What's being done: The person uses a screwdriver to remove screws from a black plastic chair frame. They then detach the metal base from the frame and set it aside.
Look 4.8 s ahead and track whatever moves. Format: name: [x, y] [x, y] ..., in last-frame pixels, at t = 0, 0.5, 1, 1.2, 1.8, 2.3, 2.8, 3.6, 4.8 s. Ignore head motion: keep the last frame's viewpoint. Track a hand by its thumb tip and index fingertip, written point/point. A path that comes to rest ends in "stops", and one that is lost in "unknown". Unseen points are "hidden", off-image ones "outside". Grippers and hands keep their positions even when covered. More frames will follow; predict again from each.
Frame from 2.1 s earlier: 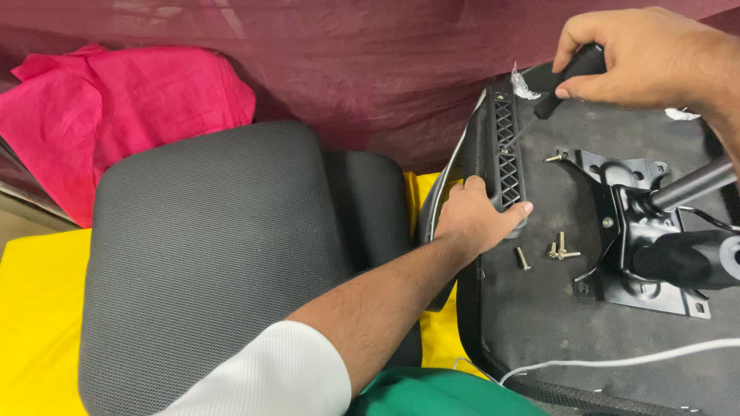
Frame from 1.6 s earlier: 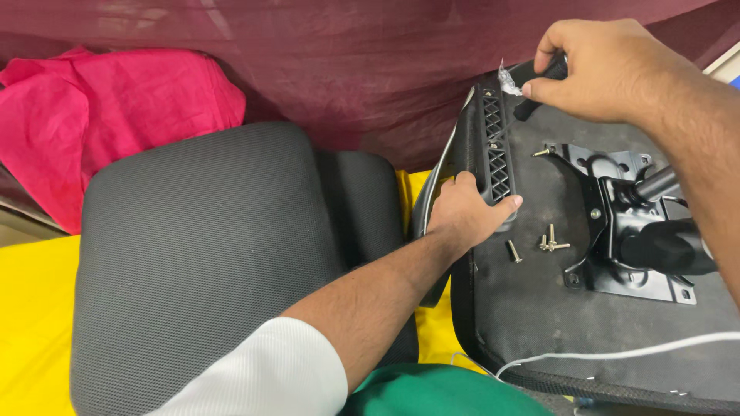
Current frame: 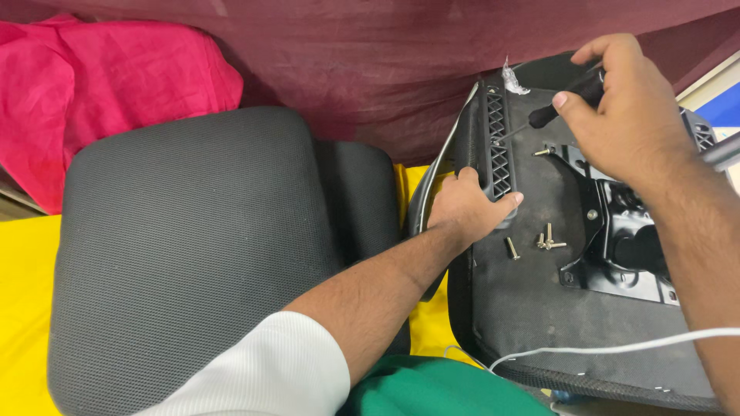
black-handled screwdriver: [549, 113] [541, 115] [560, 101] [558, 106] [547, 102] [554, 99] [552, 101] [549, 101] [541, 90]
right hand: [563, 104]/[588, 60] [547, 108]/[580, 72] [573, 75]/[613, 52] [572, 79]/[609, 54] [570, 69]/[589, 38] [580, 71]/[603, 38] [569, 65]/[599, 36] [571, 68]/[591, 52] [549, 59]/[571, 44]

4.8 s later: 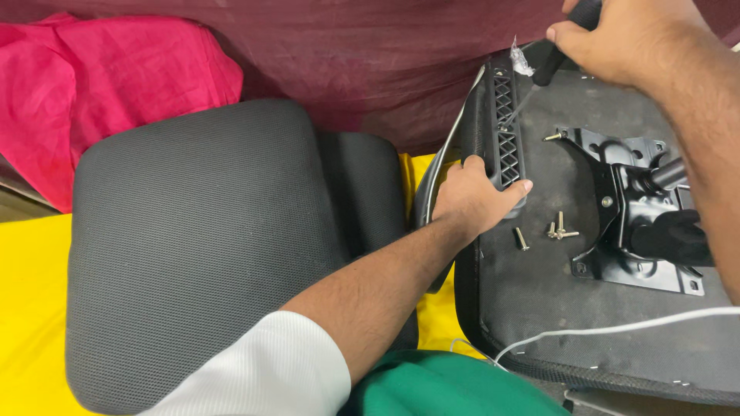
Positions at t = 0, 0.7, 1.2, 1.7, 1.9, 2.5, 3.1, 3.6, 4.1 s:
black-handled screwdriver: [547, 68] [552, 82] [560, 72] [557, 79] [556, 80] [551, 78] [559, 77] [552, 82] [543, 82]
right hand: [555, 34]/[578, 17] [576, 77]/[560, 62] [583, 45]/[592, 66] [575, 52]/[615, 77] [568, 53]/[607, 70] [563, 41]/[600, 56] [581, 62]/[583, 42] [570, 55]/[611, 82] [560, 71]/[550, 54]

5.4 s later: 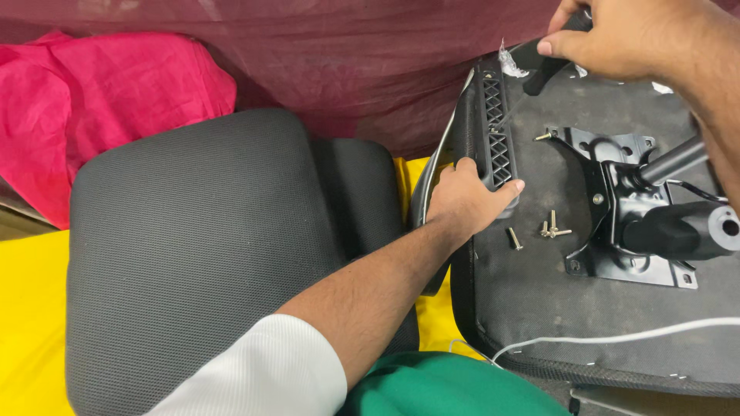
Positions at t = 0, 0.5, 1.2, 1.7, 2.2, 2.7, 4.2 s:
right hand: [547, 49]/[565, 38] [544, 44]/[564, 12] [562, 71]/[562, 39] [540, 75]/[548, 41] [564, 70]/[563, 27] stops

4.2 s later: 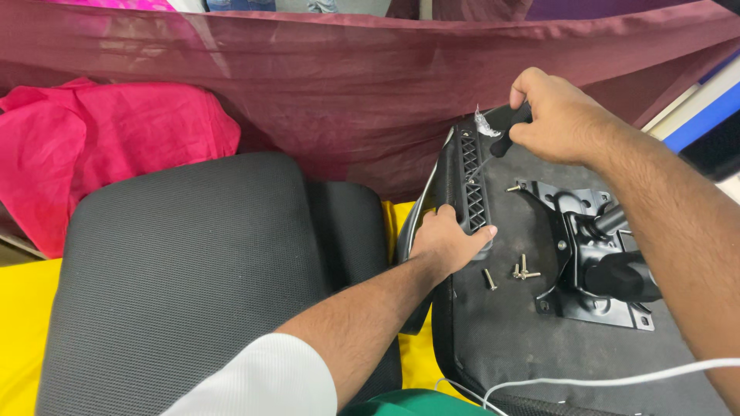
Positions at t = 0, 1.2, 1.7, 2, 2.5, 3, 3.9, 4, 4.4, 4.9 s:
black-handled screwdriver: [504, 143] [520, 126] [519, 128] [517, 129] [517, 134] [515, 136] [511, 142] stops
right hand: [520, 132]/[522, 103] [542, 109]/[555, 86] [541, 111]/[551, 85] [533, 111]/[546, 85] [534, 112]/[552, 87] [535, 115]/[542, 96] [522, 114]/[540, 110] [518, 112]/[540, 109] [523, 118]/[540, 106] [521, 121]/[541, 103]

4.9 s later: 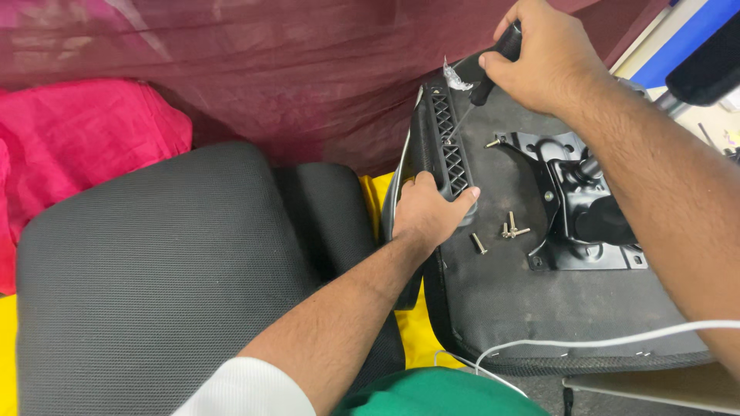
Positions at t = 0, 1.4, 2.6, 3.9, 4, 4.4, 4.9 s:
right hand: [486, 63]/[506, 38] [486, 52]/[507, 45] [488, 68]/[500, 57] [486, 55]/[511, 46] stops

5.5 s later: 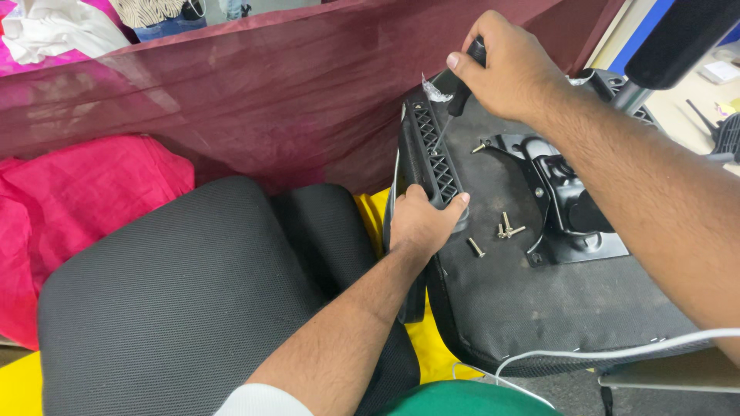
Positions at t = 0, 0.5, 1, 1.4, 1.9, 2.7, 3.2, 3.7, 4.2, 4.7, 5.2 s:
right hand: [453, 61]/[473, 48] [472, 83]/[466, 57] [460, 75]/[465, 41] [455, 70]/[477, 54] [453, 70]/[477, 56] [449, 62]/[473, 49] [448, 64]/[472, 48] [447, 65]/[473, 48] [445, 63]/[470, 44] [453, 50]/[471, 40] [461, 48]/[480, 42]

